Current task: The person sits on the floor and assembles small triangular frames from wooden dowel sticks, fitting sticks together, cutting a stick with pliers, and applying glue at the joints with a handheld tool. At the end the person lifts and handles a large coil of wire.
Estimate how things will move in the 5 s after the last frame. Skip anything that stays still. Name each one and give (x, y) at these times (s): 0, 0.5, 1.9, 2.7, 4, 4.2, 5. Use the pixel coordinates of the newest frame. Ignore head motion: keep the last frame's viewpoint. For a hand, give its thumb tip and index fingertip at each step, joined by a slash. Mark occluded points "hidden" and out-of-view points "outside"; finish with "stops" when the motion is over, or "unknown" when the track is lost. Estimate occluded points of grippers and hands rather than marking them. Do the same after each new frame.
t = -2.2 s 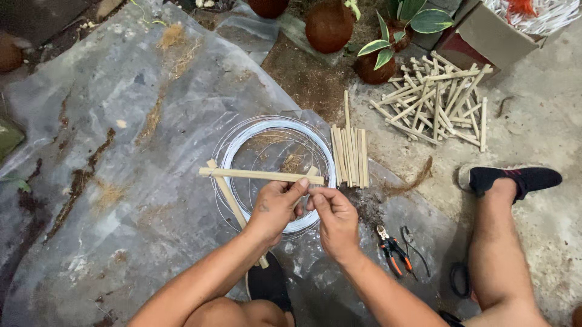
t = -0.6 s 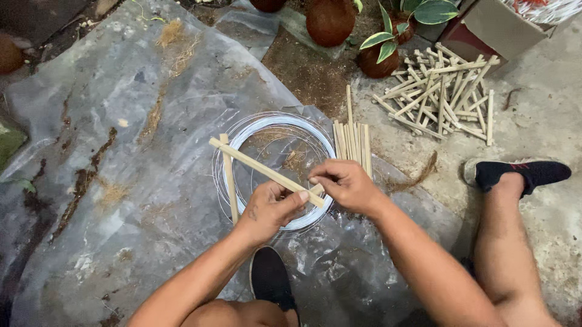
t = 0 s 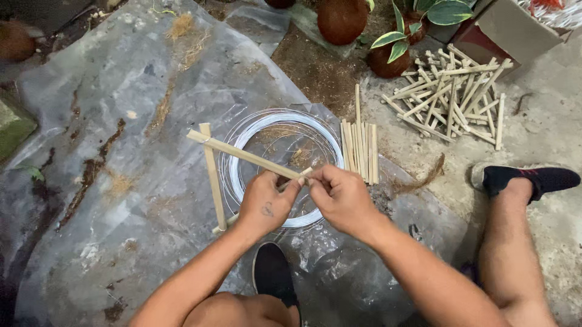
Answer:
triangular wooden stick frame: (247, 158) (251, 167) (238, 164) (238, 175) (252, 181) (249, 181) (228, 177)
left hand: (300, 179)/(294, 178) (292, 174)/(293, 183) (287, 174)/(286, 178) (270, 158)/(284, 167) (282, 163)/(287, 157) (285, 164)/(289, 154) (273, 165)/(282, 167)
right hand: (313, 184)/(311, 181) (302, 196)/(299, 194) (294, 187)/(293, 182) (282, 166)/(283, 165) (297, 156)/(298, 165) (300, 160)/(304, 168) (441, 191)/(435, 194)

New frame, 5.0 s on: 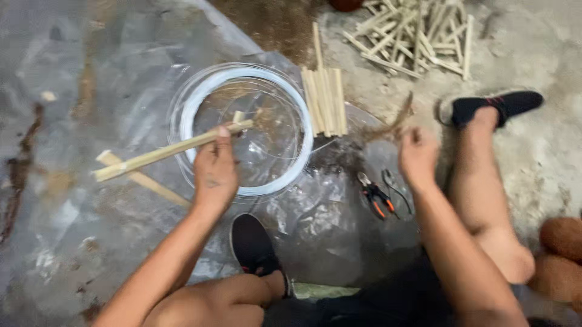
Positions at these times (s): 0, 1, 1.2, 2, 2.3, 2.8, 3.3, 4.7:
triangular wooden stick frame: (173, 152) (236, 140) (239, 140) (244, 136) (241, 135) (225, 130) (231, 128) (239, 162)
orange and black cutting pliers: (375, 194) (282, 151) (285, 133) (291, 130) (290, 131) (361, 169) (357, 186) (357, 186)
gray metal pliers: (395, 190) (395, 190) (395, 190) (395, 190) (395, 190) (395, 190) (388, 180) (314, 147)
left hand: (222, 131)/(236, 130) (266, 114)/(264, 99) (270, 114)/(268, 100) (275, 109)/(275, 99) (270, 111)/(271, 102) (265, 120)/(278, 129) (274, 123)/(284, 127) (284, 137)/(283, 122)
right hand: (405, 130)/(400, 134) (273, 164)/(285, 132) (273, 157)/(299, 121) (278, 147)/(300, 116) (281, 145)/(289, 134) (354, 181)/(367, 168) (369, 177)/(386, 171) (326, 177)/(322, 133)

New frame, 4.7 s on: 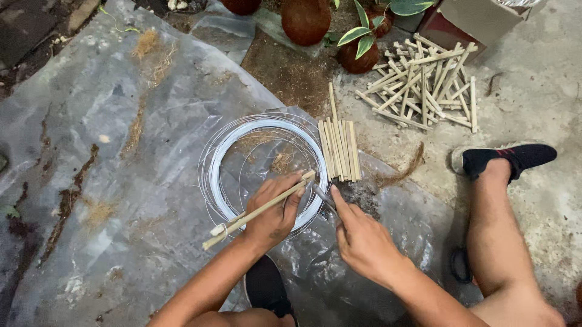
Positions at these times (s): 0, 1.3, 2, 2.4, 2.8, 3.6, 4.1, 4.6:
triangular wooden stick frame: (259, 210) (254, 206) (253, 194) (256, 191) (260, 195) (256, 191) (258, 191) (252, 187)
gray metal pliers: (327, 201) (321, 204) (323, 210) (317, 203) (316, 203) (320, 202) (315, 201) (319, 203)
right hand: (340, 228)/(337, 186) (333, 226)/(323, 192) (323, 228)/(317, 225) (332, 225)/(330, 190) (329, 225)/(326, 194) (339, 232)/(335, 191) (332, 229)/(326, 190) (344, 234)/(336, 191)

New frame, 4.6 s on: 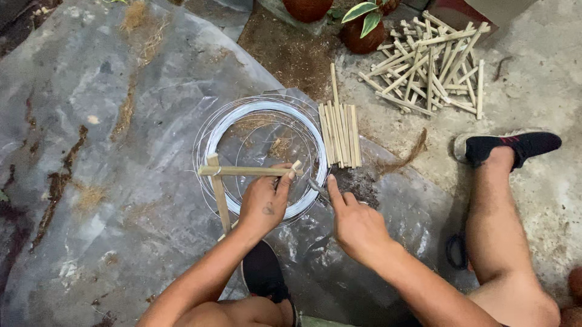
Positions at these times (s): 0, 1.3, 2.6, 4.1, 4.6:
triangular wooden stick frame: (249, 173) (258, 188) (263, 187) (257, 178) (241, 190)
gray metal pliers: (321, 193) (328, 211) (327, 209) (335, 213) (403, 206)
left hand: (292, 173)/(289, 166) (303, 186)/(302, 176) (304, 182)/(305, 170) (302, 179)/(306, 170) (283, 169)/(290, 156)
right hand: (342, 221)/(336, 178) (333, 227)/(323, 231) (322, 219)/(309, 218) (342, 225)/(328, 217) (397, 213)/(411, 209)

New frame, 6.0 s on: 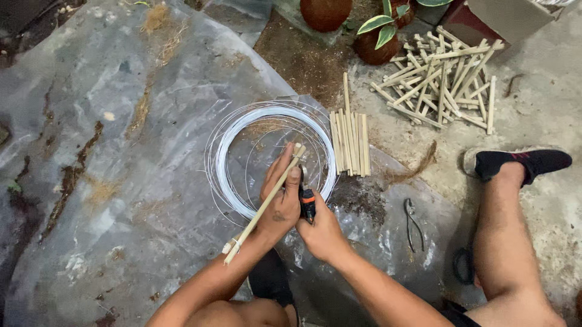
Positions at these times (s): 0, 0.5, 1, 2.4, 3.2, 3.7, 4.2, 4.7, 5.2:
triangular wooden stick frame: (265, 204) (267, 207) (270, 208) (277, 208) (261, 183) (262, 183) (263, 185) (262, 187) (258, 187)
orange and black cutting pliers: (306, 198) (309, 192) (310, 192) (312, 190) (329, 190) (337, 190) (333, 197) (332, 196) (333, 205)
left hand: (296, 170)/(289, 146) (299, 171)/(292, 148) (300, 172)/(293, 148) (302, 173)/(297, 149) (294, 169)/(306, 182) (291, 169)/(304, 182) (292, 174)/(305, 184) (293, 177)/(305, 188) (297, 182)/(304, 194)
right hand: (302, 218)/(305, 189) (300, 208)/(310, 180) (297, 210)/(295, 191) (302, 209)/(302, 202) (328, 207)/(344, 177) (331, 208)/(346, 178) (328, 213)/(343, 181) (332, 215)/(344, 187) (334, 227)/(346, 199)

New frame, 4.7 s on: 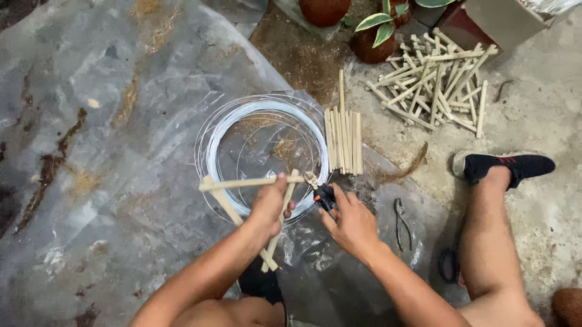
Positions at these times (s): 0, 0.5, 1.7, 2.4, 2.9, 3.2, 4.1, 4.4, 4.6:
triangular wooden stick frame: (253, 183) (249, 183) (318, 199) hidden hidden hidden hidden hidden hidden
orange and black cutting pliers: (324, 194) (324, 203) (358, 255) stops
left hand: (284, 174)/(296, 185) (288, 179)/(295, 191) (317, 256)/(322, 232) (206, 204)/(202, 203) (235, 199)/(225, 199) (226, 186)/(215, 185) (206, 184)/(203, 184) (210, 204)/(210, 207) (220, 200)/(218, 201)
right hand: (323, 214)/(335, 186) (324, 226)/(337, 198) (335, 218)/(331, 215) (318, 204)/(324, 200) (311, 196)/(313, 194) (308, 207)/(307, 206) (311, 211)/(308, 211) (309, 214)/(308, 212) (307, 215)/(307, 215)

